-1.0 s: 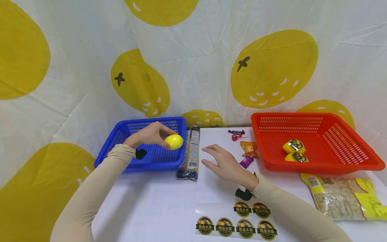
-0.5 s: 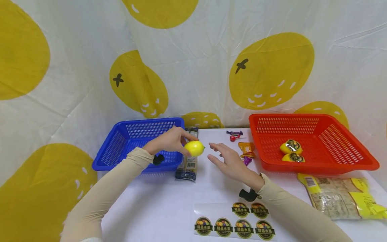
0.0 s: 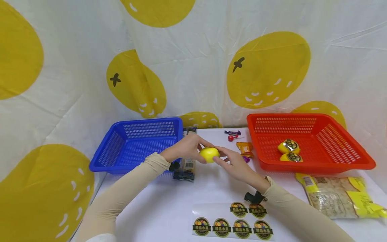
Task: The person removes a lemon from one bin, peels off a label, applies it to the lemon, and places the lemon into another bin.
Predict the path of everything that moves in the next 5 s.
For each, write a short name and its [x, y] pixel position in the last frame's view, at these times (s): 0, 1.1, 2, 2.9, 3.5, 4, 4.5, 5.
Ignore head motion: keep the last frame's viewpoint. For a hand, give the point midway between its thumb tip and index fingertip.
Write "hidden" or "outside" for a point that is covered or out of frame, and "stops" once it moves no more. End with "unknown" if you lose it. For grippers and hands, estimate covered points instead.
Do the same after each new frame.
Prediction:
yellow lemon: [209, 155] [220, 164] stops
left hand: [215, 156] [223, 165] [223, 162] [221, 162] [221, 160] [227, 178] [234, 203] [239, 212]
right hand: [216, 153] [227, 162] [228, 161] [230, 161] [243, 168] [249, 186] [252, 208] [252, 213]

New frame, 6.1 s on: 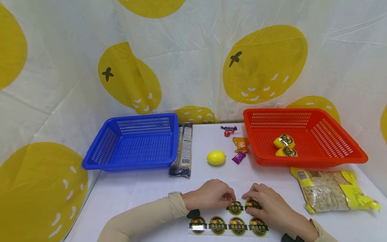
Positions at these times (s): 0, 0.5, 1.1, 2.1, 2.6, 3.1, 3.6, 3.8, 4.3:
round black and gold sticker label: [235, 208] [236, 209] [235, 205] [224, 183] [217, 176] [214, 175] [214, 172] [213, 167] [214, 162]
left hand: [238, 204] [239, 205] [237, 203] [226, 183] [219, 175] [216, 174] [216, 170] [215, 165] [215, 160]
right hand: [248, 208] [248, 209] [248, 209] [242, 183] [231, 161] [220, 157] [218, 158] [219, 160] [218, 163]

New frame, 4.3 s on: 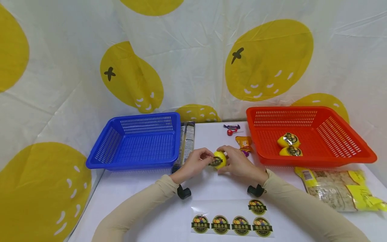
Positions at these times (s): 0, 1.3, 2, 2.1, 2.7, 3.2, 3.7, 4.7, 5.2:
right hand: [221, 162] [221, 164] [222, 164] [222, 164] [226, 157] [226, 157] [229, 159] [226, 157] [225, 157]

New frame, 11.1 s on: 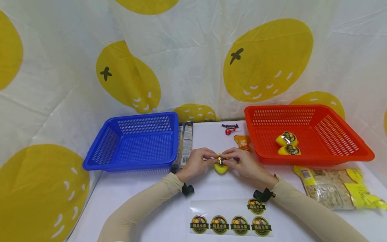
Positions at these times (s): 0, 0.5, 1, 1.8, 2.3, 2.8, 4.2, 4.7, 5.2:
yellow lemon: [221, 164] [222, 165] [222, 165] [221, 165] [221, 165] [221, 165] [221, 165] [225, 164] [231, 155]
round black and gold sticker label: [221, 161] [222, 161] [222, 160] [221, 161] [222, 162] [220, 161] [220, 163] [225, 162] [232, 153]
left hand: [222, 159] [223, 159] [223, 159] [224, 163] [224, 163] [224, 163] [228, 167] [232, 165] [239, 157]
right hand: [226, 160] [227, 159] [227, 160] [226, 162] [226, 163] [227, 163] [232, 161] [260, 159] [300, 155]

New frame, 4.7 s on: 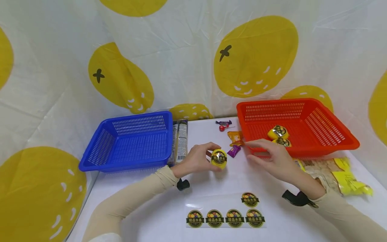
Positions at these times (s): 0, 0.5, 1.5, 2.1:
yellow lemon: [218, 159] [224, 150] [253, 124] [266, 122]
round black and gold sticker label: [219, 157] [225, 148] [254, 122] [268, 119]
left hand: [225, 160] [231, 152] [261, 126] [274, 123]
right hand: [252, 153] [290, 147] [309, 151] [308, 151]

